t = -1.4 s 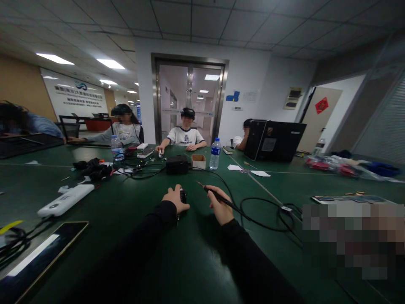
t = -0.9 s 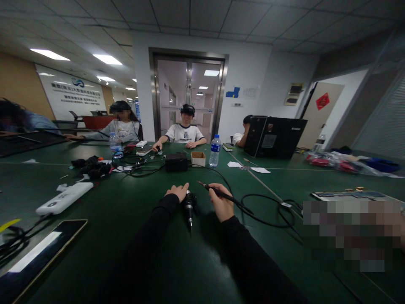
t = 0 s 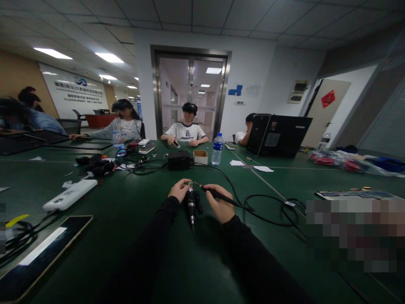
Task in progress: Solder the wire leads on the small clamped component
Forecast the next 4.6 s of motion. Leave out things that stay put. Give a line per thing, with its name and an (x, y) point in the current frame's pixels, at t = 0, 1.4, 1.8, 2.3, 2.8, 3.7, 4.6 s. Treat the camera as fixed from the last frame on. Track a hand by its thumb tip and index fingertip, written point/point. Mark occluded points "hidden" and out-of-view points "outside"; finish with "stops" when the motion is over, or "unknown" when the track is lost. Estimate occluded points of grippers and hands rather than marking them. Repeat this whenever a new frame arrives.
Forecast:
left hand: (189, 186)/(191, 182) (190, 186)/(191, 181) (189, 186)/(191, 182) (189, 186)/(191, 181) (190, 187)/(191, 181) (188, 186)/(189, 187) (200, 211)/(195, 190)

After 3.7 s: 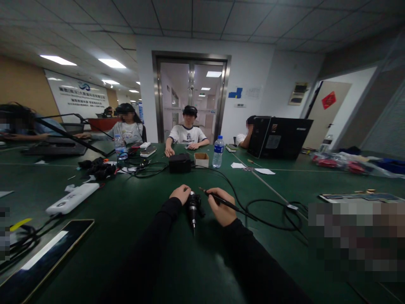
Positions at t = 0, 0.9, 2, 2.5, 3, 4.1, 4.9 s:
black cylindrical component with metal tip: (192, 209) (192, 205) hidden (115, 187) (122, 189) (195, 211) (195, 209)
left hand: (189, 189)/(190, 190) (201, 214)/(196, 193) unknown

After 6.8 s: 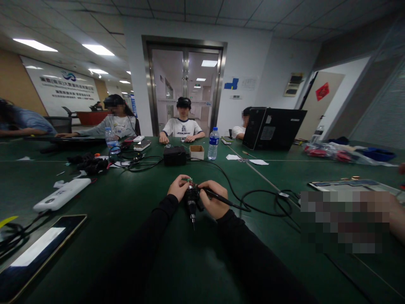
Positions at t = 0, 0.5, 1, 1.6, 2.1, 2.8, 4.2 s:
black corded soldering iron: (215, 195) (215, 194) (215, 195) (216, 193) (220, 191) stops
left hand: (190, 184)/(190, 179) (190, 184)/(189, 179) (190, 184)/(190, 179) (191, 184)/(189, 179) (189, 183)/(188, 182) (194, 207)/(194, 187) unknown
right hand: (203, 189)/(198, 190) (205, 189)/(201, 190) (204, 190)/(200, 190) (205, 189)/(201, 190) (210, 186)/(206, 187) stops

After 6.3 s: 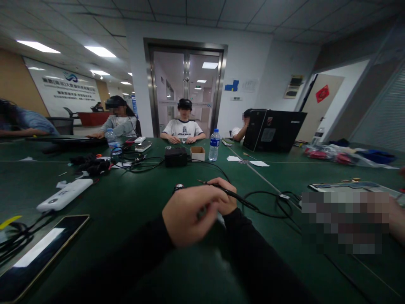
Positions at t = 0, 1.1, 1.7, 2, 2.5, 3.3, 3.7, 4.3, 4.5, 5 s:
black corded soldering iron: (225, 190) (220, 191) (212, 197) stops
black cylindrical component with metal tip: (178, 189) (183, 205) stops
left hand: (214, 206)/(225, 202) (189, 178)/(184, 189) (184, 184)/(185, 181) stops
right hand: (212, 186)/(208, 187) (210, 187)/(206, 187) (200, 191)/(196, 189) stops

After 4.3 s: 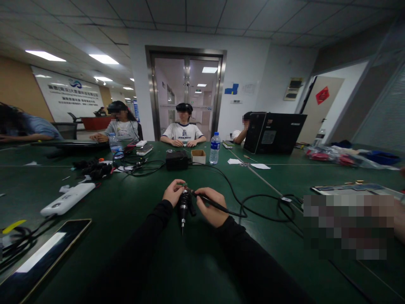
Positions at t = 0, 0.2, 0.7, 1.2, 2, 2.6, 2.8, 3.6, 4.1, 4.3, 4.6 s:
black corded soldering iron: (211, 203) (211, 203) (213, 201) (213, 200) (220, 195) stops
black cylindrical component with metal tip: (184, 206) (183, 206) (183, 206) (184, 206) (186, 203) (185, 203) (176, 202) (127, 192) (101, 186) (103, 185) (112, 188)
left hand: (185, 189)/(185, 184) (185, 189)/(184, 184) (186, 188)/(184, 184) (186, 188)/(185, 184) (201, 210)/(194, 185) (188, 211)/(190, 191) (177, 210)/(182, 190) unknown
right hand: (200, 197)/(195, 195) (201, 196)/(196, 195) (202, 196)/(197, 195) (202, 195)/(198, 195) (210, 190)/(206, 189) stops

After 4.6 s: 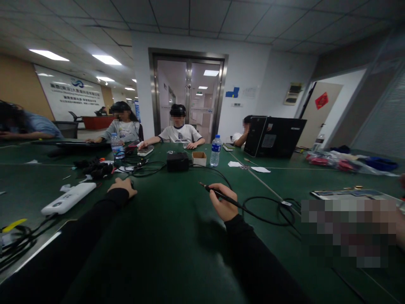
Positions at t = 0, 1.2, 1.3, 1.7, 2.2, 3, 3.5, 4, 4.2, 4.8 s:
black cylindrical component with metal tip: (113, 188) (180, 208) (180, 206) (180, 205) (183, 204) (192, 209) stops
right hand: (212, 190)/(208, 189) (214, 190)/(211, 189) (214, 190)/(211, 189) (213, 191)/(209, 190) (213, 190)/(210, 190) (215, 188)/(212, 188) (214, 191)/(210, 191) (211, 195)/(207, 195) (209, 197)/(205, 196) (208, 198)/(203, 196)

